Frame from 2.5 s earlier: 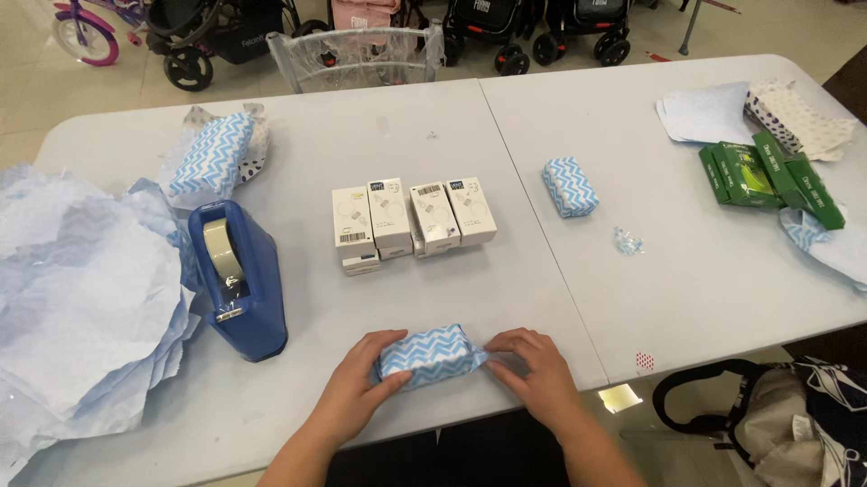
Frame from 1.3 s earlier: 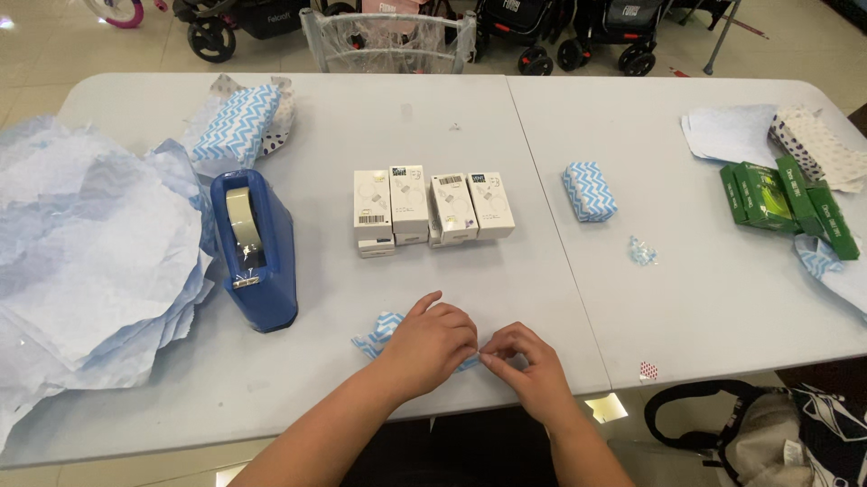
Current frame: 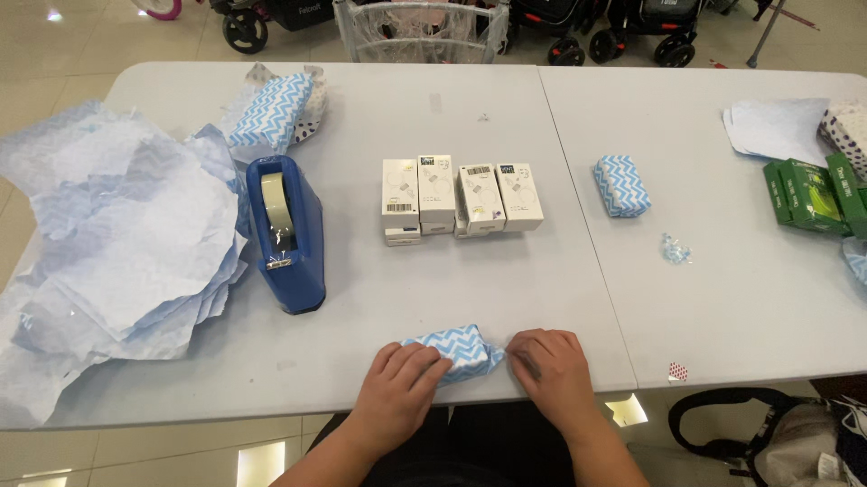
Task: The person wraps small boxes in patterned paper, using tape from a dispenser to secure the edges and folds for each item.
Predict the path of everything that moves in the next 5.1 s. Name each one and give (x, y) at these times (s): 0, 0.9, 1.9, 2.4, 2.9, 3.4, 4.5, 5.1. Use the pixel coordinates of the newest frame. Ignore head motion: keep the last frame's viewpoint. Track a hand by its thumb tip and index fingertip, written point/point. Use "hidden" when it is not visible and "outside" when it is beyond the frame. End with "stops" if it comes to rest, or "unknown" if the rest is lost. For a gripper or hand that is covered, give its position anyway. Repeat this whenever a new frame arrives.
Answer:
left hand: (433, 378)/(447, 362) (450, 407)/(447, 348) stops
right hand: (512, 352)/(512, 354) (463, 372)/(462, 354) (461, 373)/(467, 368) (462, 371)/(465, 357) (464, 371)/(468, 355) (461, 373)/(461, 350) (463, 368)/(459, 359) (481, 359)/(472, 365)

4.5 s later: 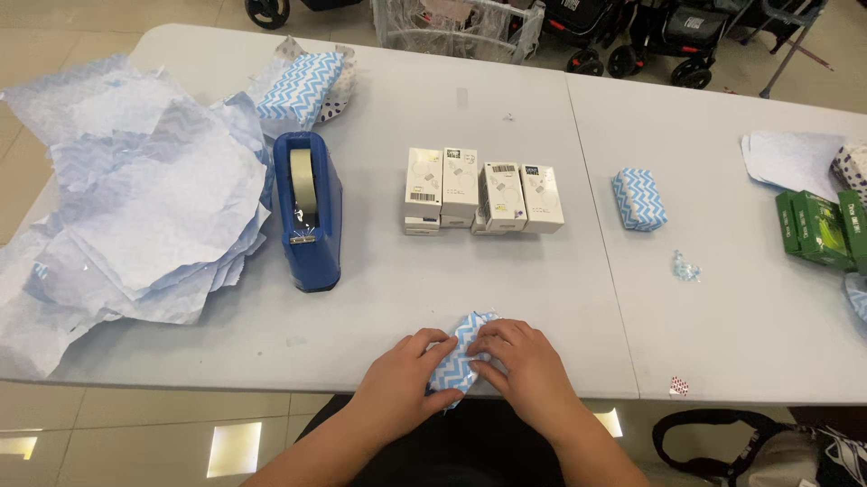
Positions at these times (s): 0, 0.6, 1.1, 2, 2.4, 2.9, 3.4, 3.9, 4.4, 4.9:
right hand: (474, 363)/(470, 353) (492, 356)/(482, 361) (480, 353)/(478, 349) (479, 349)/(485, 363) (480, 362)/(482, 359) (475, 363)/(471, 359) (481, 377)/(477, 372) (488, 383)/(481, 383) (485, 386)/(486, 387) (493, 386)/(493, 389)

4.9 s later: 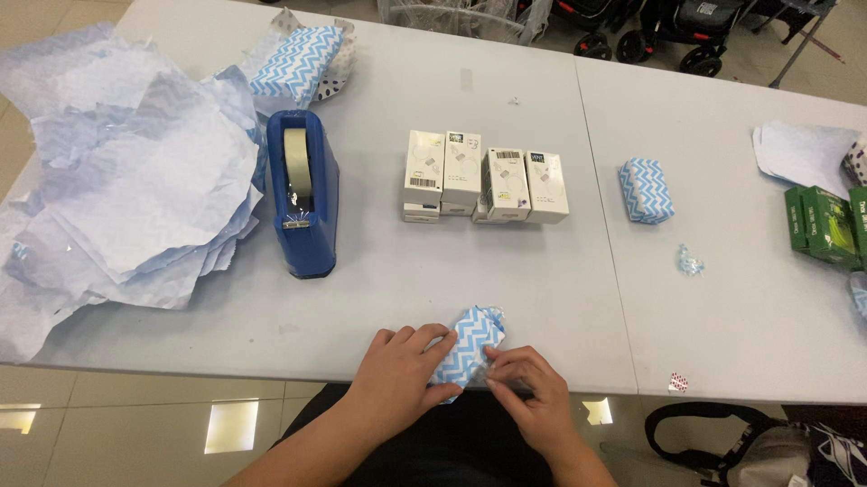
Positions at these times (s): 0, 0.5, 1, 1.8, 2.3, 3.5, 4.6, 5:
blue chevron wrapping paper sheet: (467, 348) (466, 346) (466, 346) (468, 348) (462, 347) (464, 341) (465, 317) (470, 305)
left hand: (457, 391)/(453, 336) (457, 387)/(454, 335) (457, 387)/(453, 335) (462, 386)/(448, 347) (455, 383)/(442, 344) (458, 367)/(450, 320) (434, 319)/(444, 316) (454, 319)/(452, 323)
right hand: (490, 380)/(491, 383) (499, 375)/(492, 377) (482, 394)/(502, 392) (485, 375)/(488, 386) (530, 357)/(529, 357) (573, 306)/(583, 272) (481, 331)/(490, 305) (479, 333)/(489, 304)

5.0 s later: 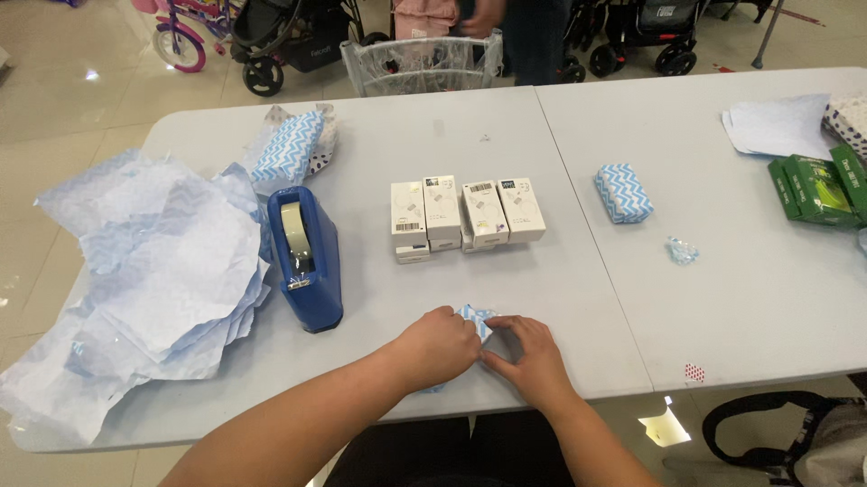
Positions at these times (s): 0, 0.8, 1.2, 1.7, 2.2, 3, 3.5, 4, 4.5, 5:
blue chevron wrapping paper sheet: (470, 331) (439, 356) (439, 360) (461, 374) (464, 353) (468, 341) (470, 340) (451, 330) (452, 335) outside
small white product box: hidden (435, 341) (435, 341) (435, 341) (435, 341) (435, 341) (476, 303) (512, 337) (574, 216) (565, 217)
left hand: (458, 348)/(458, 352) (404, 337)/(412, 320) (386, 354)/(388, 329) (392, 379)/(417, 345) (445, 392)/(451, 302) (450, 363)/(419, 282) (481, 343)/(459, 282) (484, 384)/(467, 300) (438, 385)/(454, 356) outside
right hand: (482, 356)/(487, 327) (482, 357)/(492, 342) (501, 334)/(495, 316) (490, 404)/(498, 387) (462, 414)/(482, 318) (487, 386)/(523, 309) (491, 390)/(527, 317) (507, 361)/(511, 314) (571, 236)/(601, 218) (560, 249)/(589, 221)

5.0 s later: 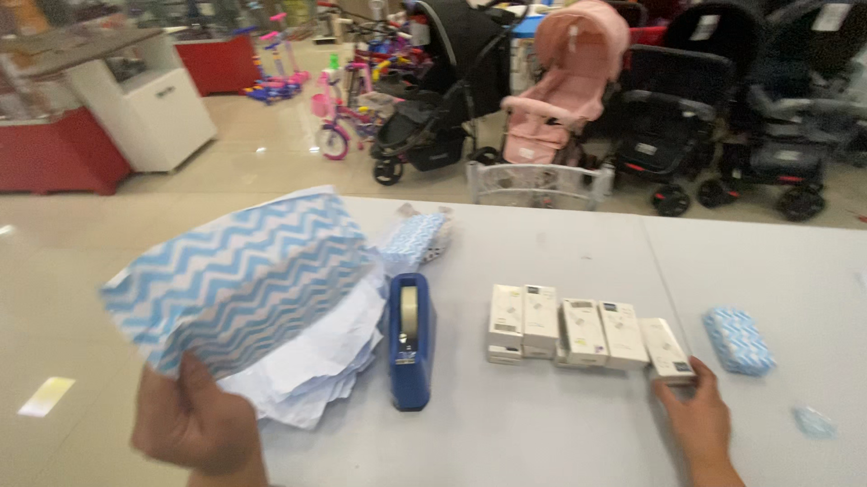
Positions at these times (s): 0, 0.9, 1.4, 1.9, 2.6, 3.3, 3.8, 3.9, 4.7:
blue chevron wrapping paper sheet: (237, 284) (310, 296) (328, 312) stops
small white product box: (667, 352) (647, 338) stops
box wrapped in blue chevron paper: (738, 340) (730, 331) (607, 427) (592, 451) (591, 460) (591, 463) (587, 466) (586, 467) (580, 464)
left hand: (181, 356)/(186, 339) (380, 382)/(383, 354) (577, 419)/(586, 377) (564, 430)/(580, 412) (557, 448)/(569, 428) (543, 443)/(560, 442) (556, 442)/(559, 441) (556, 445)/(554, 427) (541, 446)/(539, 442)
right hand: (657, 382)/(693, 360) (731, 348)/(767, 344) (651, 446)/(611, 429) (622, 450)/(586, 454) (615, 449)/(588, 473) (615, 449)/(590, 474) (615, 453)/(583, 472) (616, 455)/(578, 473) (613, 469)/(574, 447)

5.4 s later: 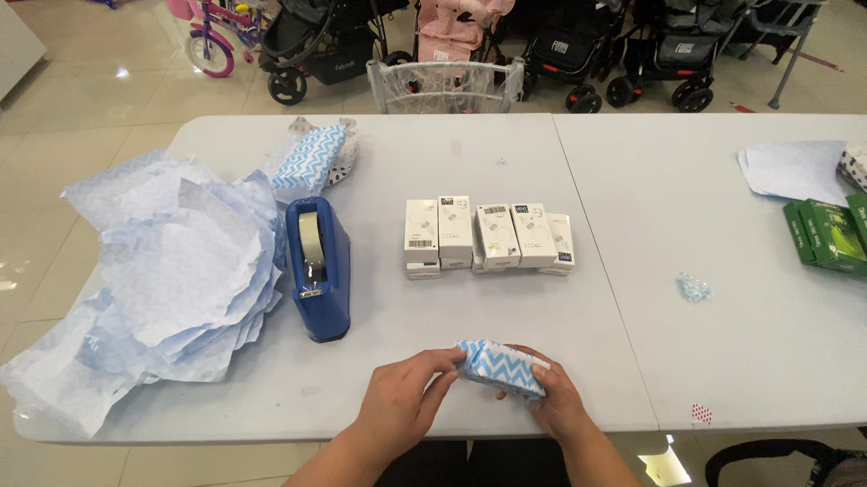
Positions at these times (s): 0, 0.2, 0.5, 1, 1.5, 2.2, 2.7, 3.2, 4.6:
box wrapped in blue chevron paper: (501, 368) (501, 365) (501, 363) (502, 353) (472, 356) (477, 360) (483, 364) (480, 376) (449, 379)
left hand: (452, 374)/(451, 373) (453, 376)/(450, 373) (451, 375)/(448, 376) (429, 355)/(429, 364) (459, 387)/(458, 387) (424, 395)/(427, 367) (450, 385)/(471, 335) (467, 402)/(473, 351) (498, 417)/(484, 427)
right hand: (532, 368)/(500, 352) (532, 367)/(499, 355) (532, 360)/(496, 361) (540, 352)/(507, 362) (481, 400)/(482, 367) (697, 293)/(699, 305) (550, 378)/(554, 353) (531, 378)/(528, 367) (510, 430)/(516, 441)

